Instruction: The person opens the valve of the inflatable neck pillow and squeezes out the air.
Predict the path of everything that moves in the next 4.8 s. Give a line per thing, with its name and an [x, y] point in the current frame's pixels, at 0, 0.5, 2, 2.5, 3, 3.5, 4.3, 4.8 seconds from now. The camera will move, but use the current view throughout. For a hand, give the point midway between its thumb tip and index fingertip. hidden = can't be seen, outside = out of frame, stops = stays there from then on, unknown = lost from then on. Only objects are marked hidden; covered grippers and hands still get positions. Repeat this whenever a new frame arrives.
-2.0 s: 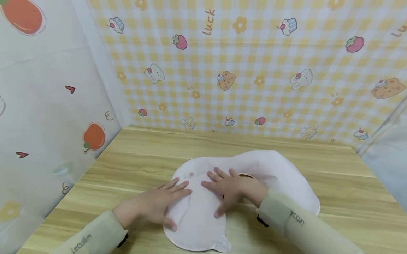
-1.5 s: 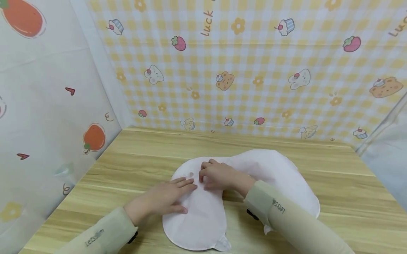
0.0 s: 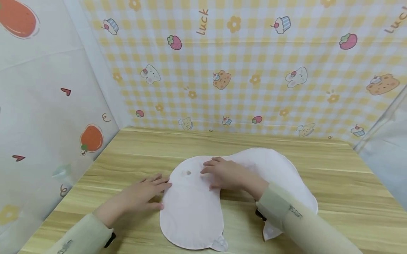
left hand: [167, 197] [179, 224] [176, 233] [176, 230] [177, 226] [178, 221] [194, 231] [187, 230]
right hand: [203, 183] [202, 220] [205, 224] [205, 219] [204, 213] [203, 210] unknown

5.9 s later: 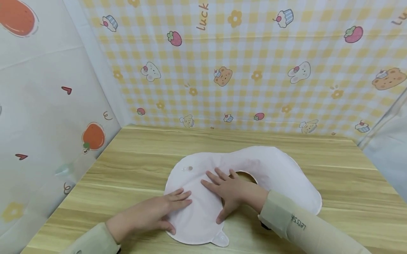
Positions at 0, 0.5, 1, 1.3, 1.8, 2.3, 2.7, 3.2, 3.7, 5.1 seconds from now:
pale pink inflatable neck pillow: [240, 162] [240, 162] [241, 162] [240, 162] [239, 160] [238, 160] [236, 163] [237, 163] [235, 162] [232, 169]
left hand: [182, 219] [183, 217] [184, 222] [184, 219] [184, 214] [178, 199] [177, 171] [183, 170] [184, 174] [185, 175]

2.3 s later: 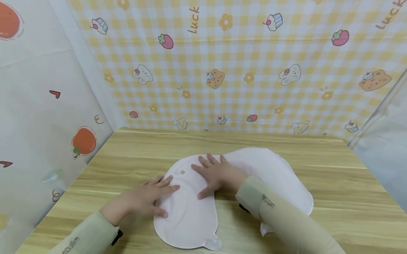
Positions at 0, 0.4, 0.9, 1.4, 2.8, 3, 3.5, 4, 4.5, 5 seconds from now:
pale pink inflatable neck pillow: [231, 162] [229, 165] [230, 165] [228, 164] [225, 171] [225, 170] [228, 167] [228, 166] [225, 169] [225, 170]
left hand: [172, 202] [170, 174] [177, 173] [177, 177] stops
right hand: [192, 181] [231, 177] [259, 188] [255, 196] [258, 200] [258, 200] [256, 201] [260, 212] [258, 207] [258, 206]

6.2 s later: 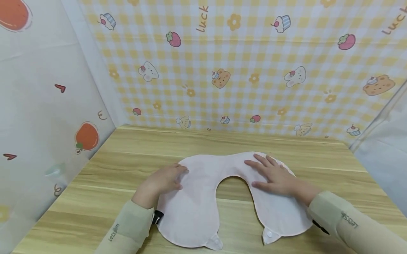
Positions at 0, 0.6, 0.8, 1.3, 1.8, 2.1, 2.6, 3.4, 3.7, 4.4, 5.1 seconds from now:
right hand: [247, 173] [246, 178] [247, 179] [249, 178] [250, 177] [250, 176] [250, 176] [256, 172] [252, 179] [251, 180] [271, 183]

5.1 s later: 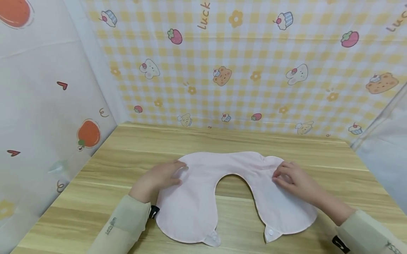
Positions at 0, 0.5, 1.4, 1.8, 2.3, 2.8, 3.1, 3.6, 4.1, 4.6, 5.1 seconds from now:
left hand: [182, 174] [225, 173] [257, 181] [254, 181] [258, 179] [256, 182] [259, 178] [253, 176] [258, 171] [270, 176] [268, 177]
right hand: [272, 181] [271, 188] [267, 190] [269, 189] [274, 177] [269, 179] [268, 177] [265, 177] [273, 174] [278, 180] [276, 179]

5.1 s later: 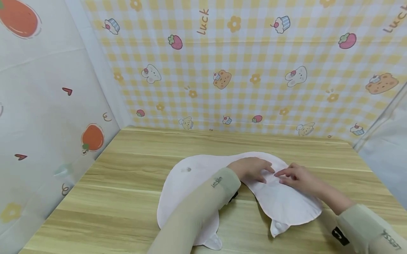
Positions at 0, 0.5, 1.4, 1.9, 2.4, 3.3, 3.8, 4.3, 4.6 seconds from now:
left hand: [269, 179] [271, 182] [268, 184] [264, 181] [259, 179] [251, 177] [252, 177] [251, 177] [246, 177]
right hand: [277, 180] [277, 179] [275, 186] [274, 195] [272, 194] [275, 183] [267, 169] [262, 174] [261, 174]

